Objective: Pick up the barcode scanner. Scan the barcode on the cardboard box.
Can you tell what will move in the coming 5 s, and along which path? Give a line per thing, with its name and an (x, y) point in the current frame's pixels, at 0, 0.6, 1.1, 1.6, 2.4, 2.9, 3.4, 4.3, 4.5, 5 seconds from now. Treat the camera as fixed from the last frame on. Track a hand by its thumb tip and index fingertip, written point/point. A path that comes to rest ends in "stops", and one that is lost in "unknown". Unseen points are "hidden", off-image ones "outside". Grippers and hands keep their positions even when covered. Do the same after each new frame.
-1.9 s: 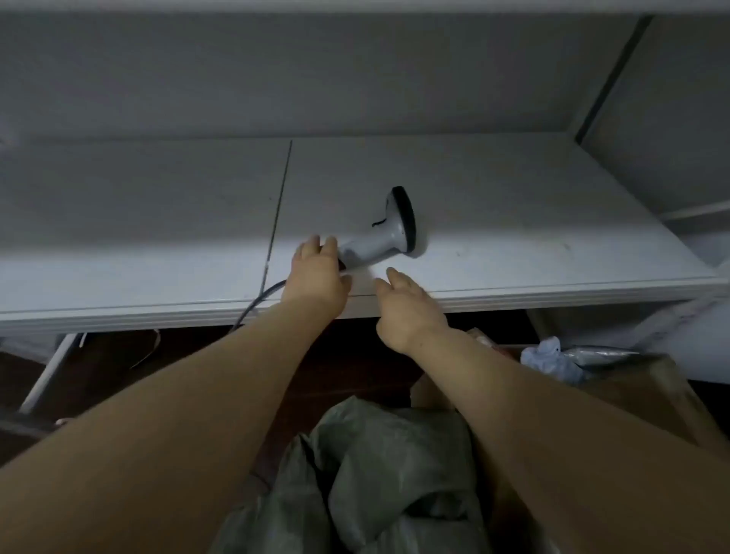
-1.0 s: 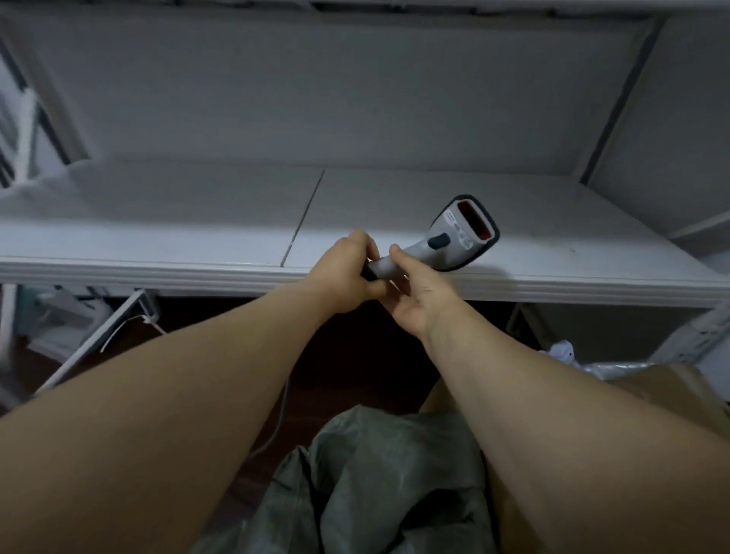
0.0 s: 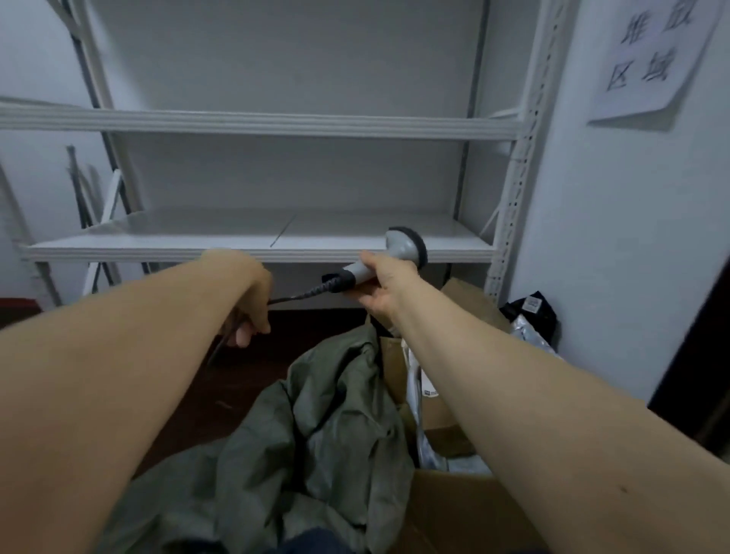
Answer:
gray corded barcode scanner: (386, 258) (484, 305) (479, 301) (433, 297) (506, 402) (521, 410) (512, 412) (464, 378) (448, 371) (425, 378)
long labeled cardboard box: (439, 409) (439, 409) (439, 409) (439, 409) (439, 409) (453, 406) (467, 403) (394, 353) (372, 359) (362, 367)
left hand: (265, 337)/(243, 343) (501, 505)/(467, 505) (232, 348)/(238, 338) (166, 245)/(167, 231) (419, 432)/(401, 425) unknown
right hand: (353, 260)/(360, 267) (475, 297)/(473, 311) (447, 294)/(454, 303) (403, 288)/(407, 302) (489, 402)/(486, 402) (503, 413)/(502, 412) (491, 414)/(491, 416) (448, 398)/(442, 388) (425, 385)/(432, 375) (393, 385)/(404, 387)

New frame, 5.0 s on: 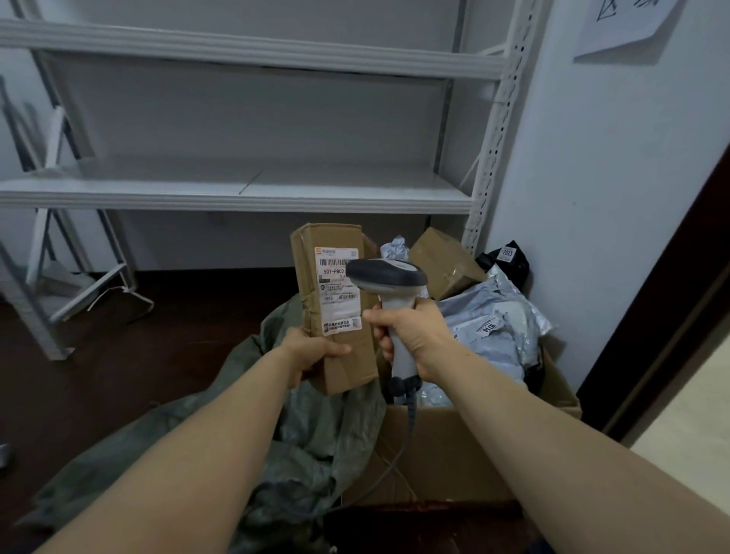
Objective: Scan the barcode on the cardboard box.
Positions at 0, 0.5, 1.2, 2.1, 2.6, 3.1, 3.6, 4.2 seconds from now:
gray corded barcode scanner: (396, 308) (387, 304) (384, 323) (393, 322) (397, 317) (371, 314) (360, 328) (358, 333)
long labeled cardboard box: (334, 306) (325, 306) (311, 306) (318, 317) (338, 327) (275, 284) (274, 295) (268, 306)
left hand: (351, 349)/(334, 333) (342, 348)/(323, 332) (333, 349)/(314, 337) (319, 373)/(298, 335) (338, 345)/(311, 284) (285, 318)/(262, 255) (282, 332)/(263, 264) (282, 340)/(253, 279)
right hand: (363, 316)/(374, 318) (357, 312)/(368, 316) (356, 333)/(367, 337) (360, 321)/(366, 324) (364, 303)/(374, 306) (350, 334)/(360, 329) (353, 353)/(358, 348) (349, 356)/(358, 348)

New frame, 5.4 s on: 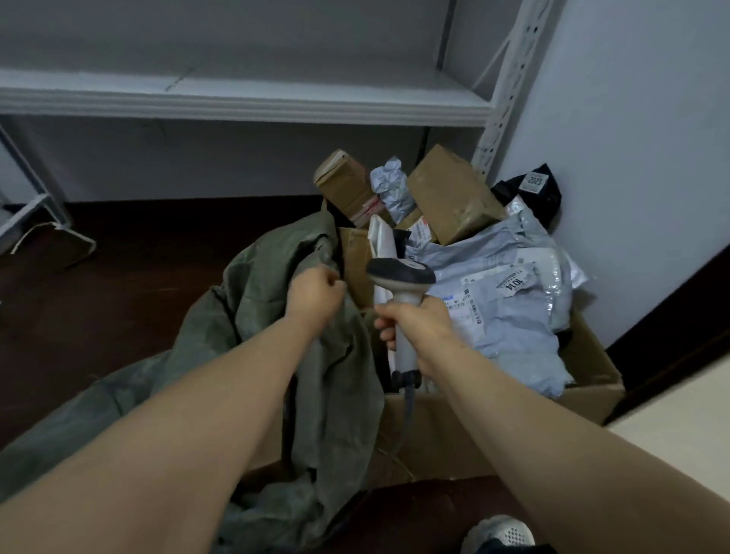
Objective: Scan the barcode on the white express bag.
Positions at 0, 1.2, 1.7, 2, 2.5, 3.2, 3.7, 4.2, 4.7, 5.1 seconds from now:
gray corded barcode scanner: (404, 304) (470, 304) (487, 309) (484, 310) (472, 290) (439, 289) (436, 300) (433, 301) (414, 324) (535, 318)
small white bubble mailer: (380, 246) (381, 252) (405, 268) (374, 285) (316, 248) (295, 273) (280, 271) (278, 270) (257, 367) (265, 401)
left hand: (334, 278)/(334, 281) (366, 240)/(359, 235) (368, 275)/(354, 259) (348, 277)/(279, 236) (313, 261)/(304, 234) (267, 273)/(274, 261) (245, 269)/(252, 255) (240, 269)/(246, 257) (279, 332)/(258, 339) (425, 330)/(419, 337)
right hand: (376, 310)/(380, 316) (440, 308)/(444, 314) (483, 234)/(461, 279) (433, 298)/(452, 298) (429, 297)/(443, 297) (419, 325)/(437, 313) (432, 340)/(442, 329) (425, 340)/(433, 329) (388, 346)/(396, 337) (505, 327)/(514, 324)

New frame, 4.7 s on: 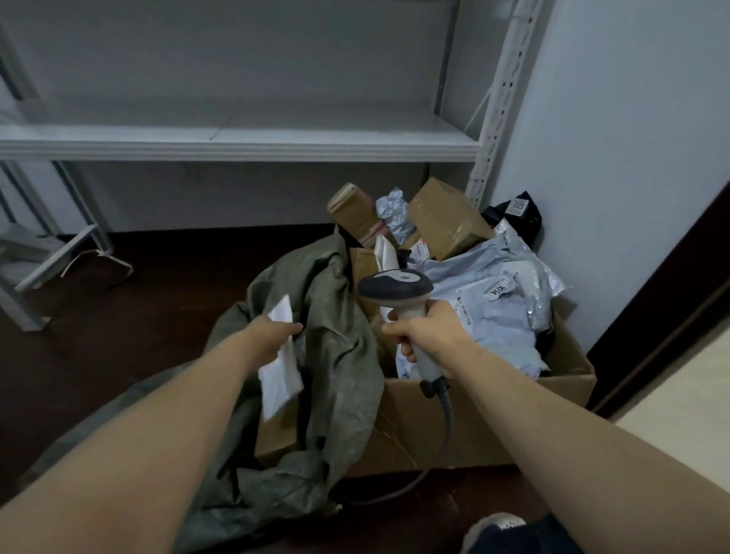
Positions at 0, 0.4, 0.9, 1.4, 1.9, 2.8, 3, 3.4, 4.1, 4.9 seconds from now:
gray corded barcode scanner: (406, 313) (507, 312) (522, 321) (507, 303) (494, 282) (486, 296) (484, 295) (480, 295) (424, 293) (425, 289)
small white bubble mailer: (279, 360) (286, 394) stops
pale gray plastic express bag: (485, 326) (485, 326) (504, 305) (460, 256) (398, 273) (369, 279) (368, 278) (365, 277) (369, 262) (365, 262)
left hand: (299, 325)/(282, 333) (420, 327)/(415, 332) (452, 346)/(445, 352) (415, 294)/(406, 293) (357, 295)/(351, 295) (323, 288)/(306, 288) (322, 289)/(306, 287) (319, 291)/(310, 289) (314, 257)/(313, 258) (312, 260)/(306, 258)
right hand: (385, 329)/(393, 324) (483, 319)/(491, 317) (499, 323)/(506, 322) (477, 305)/(486, 311) (461, 289)/(471, 290) (476, 331)/(481, 325) (474, 331)/(480, 324) (467, 328)/(471, 321) (440, 323)/(447, 316) (448, 310)/(447, 302)

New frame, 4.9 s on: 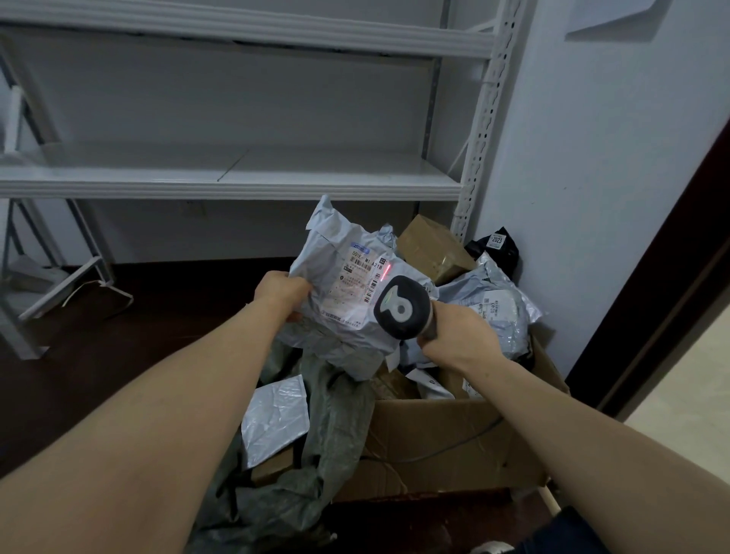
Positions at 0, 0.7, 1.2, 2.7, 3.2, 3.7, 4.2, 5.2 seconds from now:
gray corded barcode scanner: (407, 313) (415, 301) (367, 335) (427, 351) (430, 356) (433, 347) (446, 335) (461, 308)
pale gray plastic express bag: (355, 289) (342, 284) (238, 338) (288, 344) (294, 327) stops
large white padded envelope: (387, 302) (387, 302) (387, 302) (387, 302) (387, 302) (389, 310) (392, 309) (375, 263)
left hand: (309, 288)/(304, 287) (297, 283)/(289, 291) (216, 355)/(192, 347) (308, 330)/(300, 339) (306, 341)/(257, 316) (390, 332)/(375, 331) (390, 330)/(388, 319) (347, 268)/(333, 259)
right hand: (428, 331)/(426, 324) (390, 318)/(401, 316) (343, 345)/(352, 345) (406, 357)/(412, 359) (410, 359)/(415, 360) (410, 348)/(416, 352) (420, 336)/(424, 338) (436, 291)/(438, 304)

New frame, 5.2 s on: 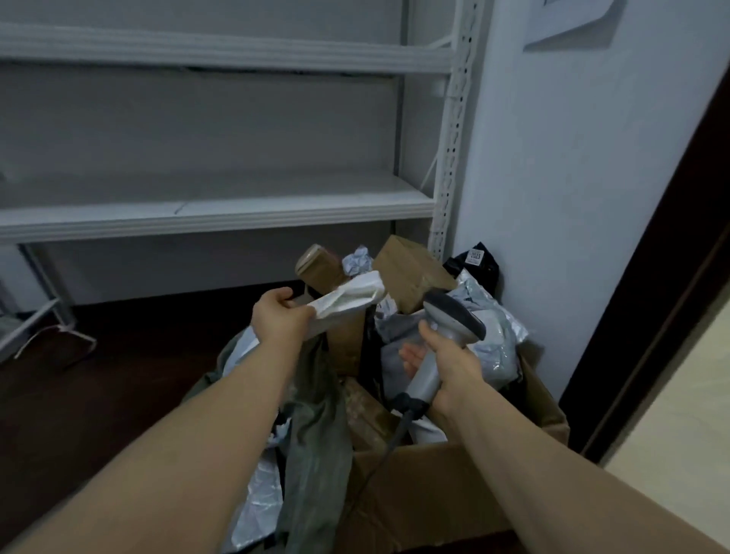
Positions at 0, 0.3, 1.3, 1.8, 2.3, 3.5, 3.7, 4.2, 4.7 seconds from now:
gray corded barcode scanner: (440, 343) (412, 352) (369, 352) (336, 354) (323, 352) (349, 348) (346, 353) (342, 354) (311, 354)
large white padded envelope: (340, 300) (296, 321) (267, 346) (243, 357) (232, 370) (231, 343) (230, 343) (227, 348) (209, 363)
left hand: (312, 305)/(296, 296) (273, 328)/(199, 302) (250, 339)/(244, 343) (249, 343)/(238, 341) (241, 344)/(220, 345) (238, 341)/(227, 331) (238, 342)/(228, 331) (237, 343)/(227, 333) (224, 346)/(207, 344)
right hand: (412, 326)/(414, 340) (379, 339)/(382, 354) (338, 377)/(351, 361) (318, 384)/(330, 377) (308, 386)/(318, 367) (306, 347)/(317, 355) (305, 350)/(315, 357) (298, 351)/(309, 359) (293, 389)/(305, 377)

